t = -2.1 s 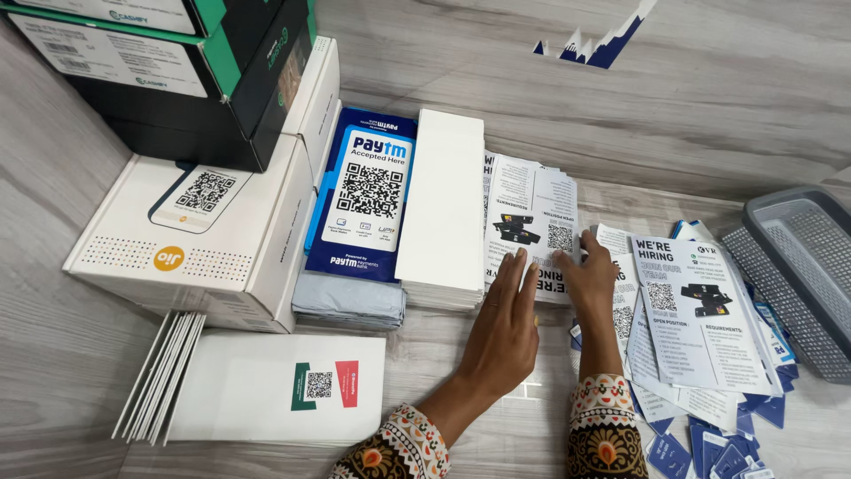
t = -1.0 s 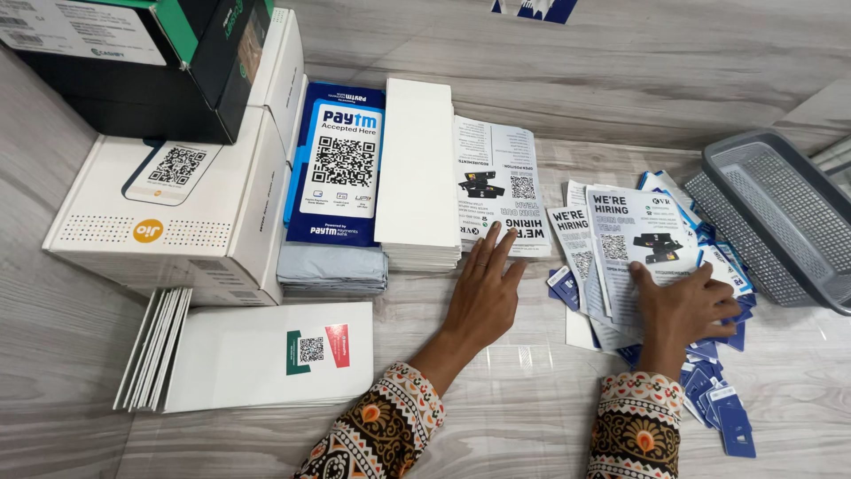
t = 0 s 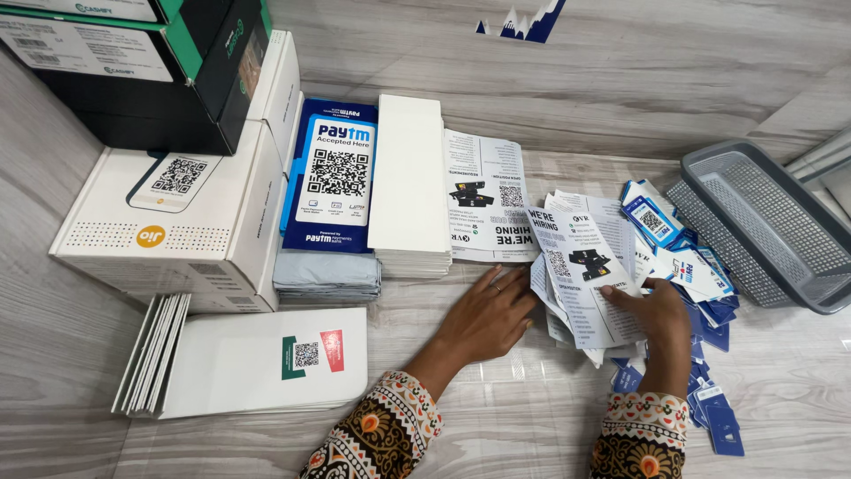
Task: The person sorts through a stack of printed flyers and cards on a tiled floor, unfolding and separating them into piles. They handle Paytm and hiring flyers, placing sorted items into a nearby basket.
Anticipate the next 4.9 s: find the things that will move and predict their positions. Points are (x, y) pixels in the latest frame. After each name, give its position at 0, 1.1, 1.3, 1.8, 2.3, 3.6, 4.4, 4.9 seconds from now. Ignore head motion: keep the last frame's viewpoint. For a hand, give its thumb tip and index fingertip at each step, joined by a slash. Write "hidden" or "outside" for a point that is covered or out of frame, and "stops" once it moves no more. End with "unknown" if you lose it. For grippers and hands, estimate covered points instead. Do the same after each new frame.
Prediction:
bunch of hiring flyers: (588, 266) (542, 239) (537, 238) (548, 247) (551, 242) (487, 182) (474, 181) (474, 181)
left hand: (529, 323)/(533, 297) (494, 269)/(489, 246) (494, 275)/(485, 250) (514, 286)/(490, 246) (493, 270)/(477, 236) (509, 276)/(500, 234) (495, 280)/(488, 264) (499, 279)/(495, 269)
right hand: (604, 293)/(640, 289) (563, 267)/(588, 226) (577, 258)/(584, 226) (559, 264)/(564, 237) (556, 262)/(563, 242) (533, 216)/(539, 203) (541, 215)/(562, 198) (557, 241)/(570, 228)

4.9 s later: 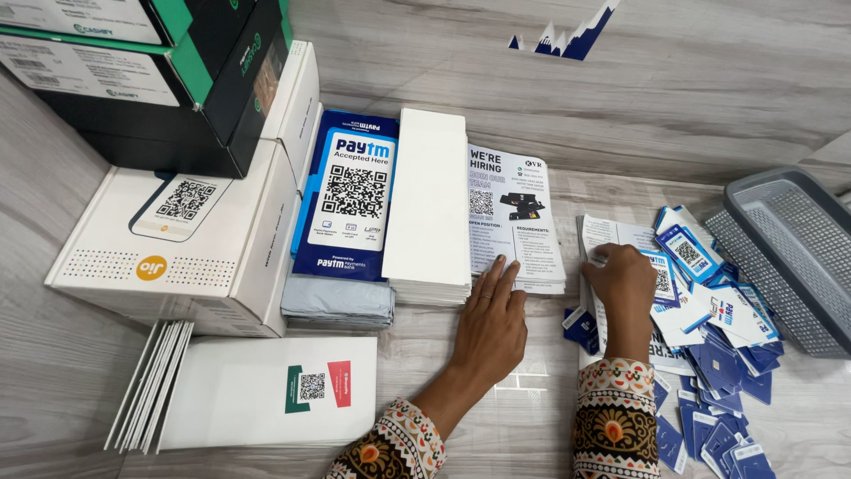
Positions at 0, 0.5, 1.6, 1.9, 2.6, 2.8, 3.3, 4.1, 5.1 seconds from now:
bunch of hiring flyers: (618, 266) (625, 278) (580, 304) (549, 314) (623, 309) (608, 303) (612, 308) (603, 292) (502, 202)
left hand: (520, 311)/(517, 299) (522, 311)/(523, 297) (527, 304)/(522, 299) (536, 314)/(530, 297) (539, 310)/(534, 283) (521, 296)/(517, 285) (518, 292)/(518, 292) (515, 299)/(502, 259) (507, 314)/(515, 298)
right hand: (582, 267)/(597, 254) (621, 256)/(630, 244) (614, 268)/(642, 245) (524, 293)/(553, 262) (675, 294)/(668, 267) (657, 290)/(650, 263) (677, 298)/(693, 290) (593, 289)/(609, 250) (543, 220)/(569, 206)

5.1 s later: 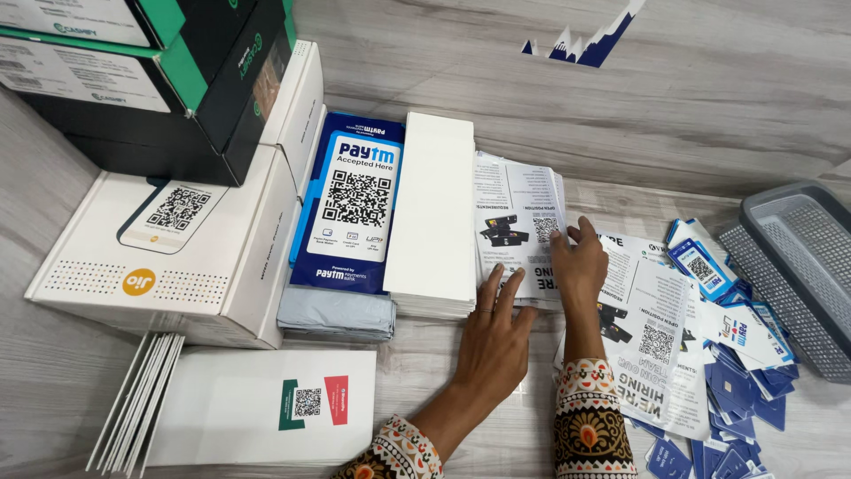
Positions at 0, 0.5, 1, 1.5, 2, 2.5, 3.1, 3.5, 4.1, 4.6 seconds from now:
bunch of hiring flyers: (519, 224) (528, 242) (528, 242) (528, 242) (528, 242) (528, 242) (528, 242) hidden hidden hidden
bunch of hiring flyers: (641, 333) (641, 333) (628, 322) (636, 331) (712, 318) (652, 302) (581, 264) (529, 240) (525, 227) (525, 227)
left hand: (517, 332)/(526, 316) (522, 327)/(517, 296) (545, 343)/(552, 330) (575, 399)/(587, 363) (578, 369)/(576, 312) (536, 326)/(501, 270) (526, 315)/(497, 264) (531, 326)/(528, 282) (534, 331)/(527, 305) (535, 334)/(524, 300)
right hand: (556, 234)/(583, 219) (572, 235)/(581, 218) (667, 297)/(704, 294) (634, 330)/(703, 322) (706, 331)/(720, 304) (611, 310)/(621, 284) (582, 277)/(608, 256) (564, 246)/(589, 233) (588, 231)/(605, 214) (594, 260)/(609, 247)

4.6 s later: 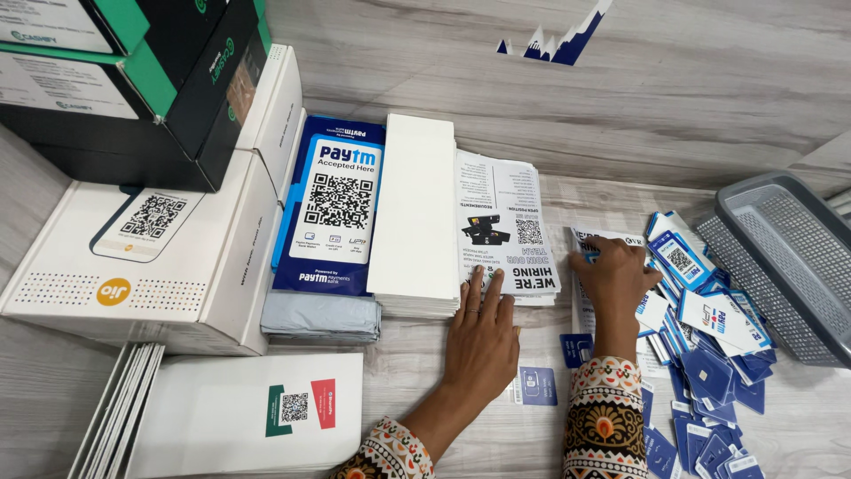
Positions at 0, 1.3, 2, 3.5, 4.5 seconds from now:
single hiring flyer: (609, 273) (594, 272) (594, 280) (515, 205) (504, 239)
left hand: (517, 330)/(505, 297) (517, 330)/(507, 298) (516, 327)/(506, 297) (515, 318)/(506, 274) (498, 326)/(498, 285)
right hand: (574, 255)/(588, 243) (591, 267)/(587, 229) (604, 235)/(600, 222) (511, 128)/(507, 118) (528, 208)/(542, 223)

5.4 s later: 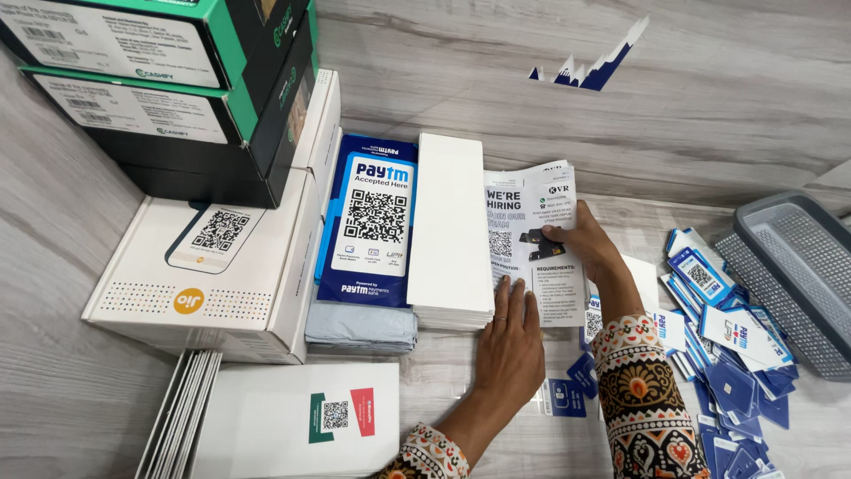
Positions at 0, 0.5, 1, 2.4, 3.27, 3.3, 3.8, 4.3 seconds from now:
single hiring flyer: (532, 250) (674, 218) (645, 202) (642, 191) (553, 245) (549, 245) (542, 246) (535, 239)
thick stack of hiring flyers: (532, 247) (698, 210) (675, 181) (658, 174) (560, 253) (555, 253) (547, 252) (537, 244)
left hand: (531, 338)/(525, 296) (563, 244)/(513, 202) (565, 216)/(539, 208) (557, 208)/(534, 200) (550, 323)/(542, 280) (546, 323)/(541, 282) (522, 316)/(529, 281) (529, 315)/(533, 279)
right hand: (545, 228)/(556, 214) (637, 217)/(706, 190) (603, 237)/(622, 209) (587, 231)/(611, 204) (550, 255)/(549, 251) (547, 254)/(546, 251) (554, 233)/(574, 240) (581, 208)/(574, 211)

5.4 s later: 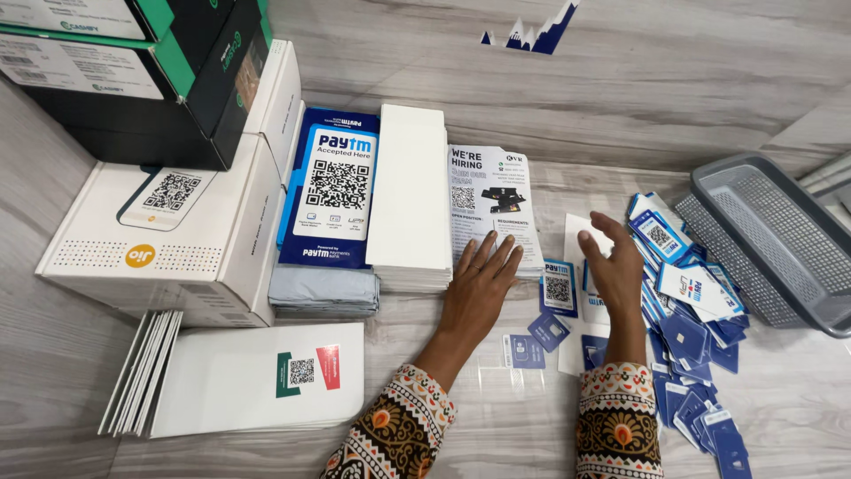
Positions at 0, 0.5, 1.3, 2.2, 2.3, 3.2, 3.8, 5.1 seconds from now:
white envelope: (582, 286) (582, 286) (584, 277) (502, 184) (431, 201) (414, 186) stops
pile of small blue and Paytm cards: (686, 326) (686, 326) (686, 326) (686, 326) (686, 326) (686, 326) (686, 326) (616, 358)
left hand: (516, 280)/(519, 250) (558, 368)/(558, 318) (556, 384)/(550, 338) (451, 274)/(445, 243) (378, 228)/(351, 194) (393, 217)/(387, 184) (542, 340)/(548, 306) (556, 396)/(542, 311)
right hand: (584, 237)/(594, 222) (570, 290)/(590, 278) (567, 236)/(626, 227) (563, 217)/(574, 225) (483, 252)/(481, 261) (411, 270)/(446, 210) (593, 243)/(618, 224) (576, 297)/(601, 285)

